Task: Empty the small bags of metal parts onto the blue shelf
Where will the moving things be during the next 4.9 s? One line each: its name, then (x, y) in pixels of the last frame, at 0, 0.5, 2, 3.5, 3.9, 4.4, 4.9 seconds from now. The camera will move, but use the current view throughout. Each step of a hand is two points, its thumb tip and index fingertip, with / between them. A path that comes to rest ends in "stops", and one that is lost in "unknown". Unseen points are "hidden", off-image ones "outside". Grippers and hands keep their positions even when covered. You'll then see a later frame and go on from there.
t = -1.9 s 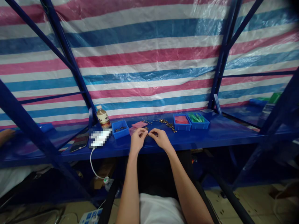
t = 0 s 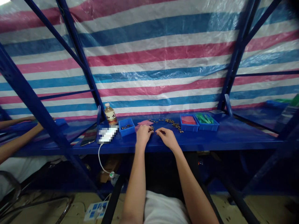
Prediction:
small metal part: hidden (153, 131) (156, 132) (138, 125) hidden hidden hidden
left hand: (153, 132)/(153, 131) (152, 131)/(153, 132) (156, 133)/(155, 128) (138, 125)/(137, 124) (132, 124)/(132, 123) (152, 133)/(153, 132) (155, 133)/(156, 133)

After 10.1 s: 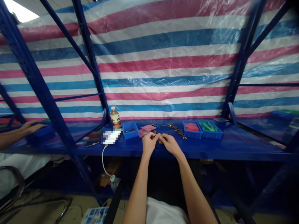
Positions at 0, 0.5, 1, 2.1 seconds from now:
small metal part: (160, 135) (160, 136) (159, 136) (153, 134)
left hand: (159, 134)/(158, 137) (160, 136)/(160, 136) (158, 135)/(160, 137) (152, 133)/(152, 135)

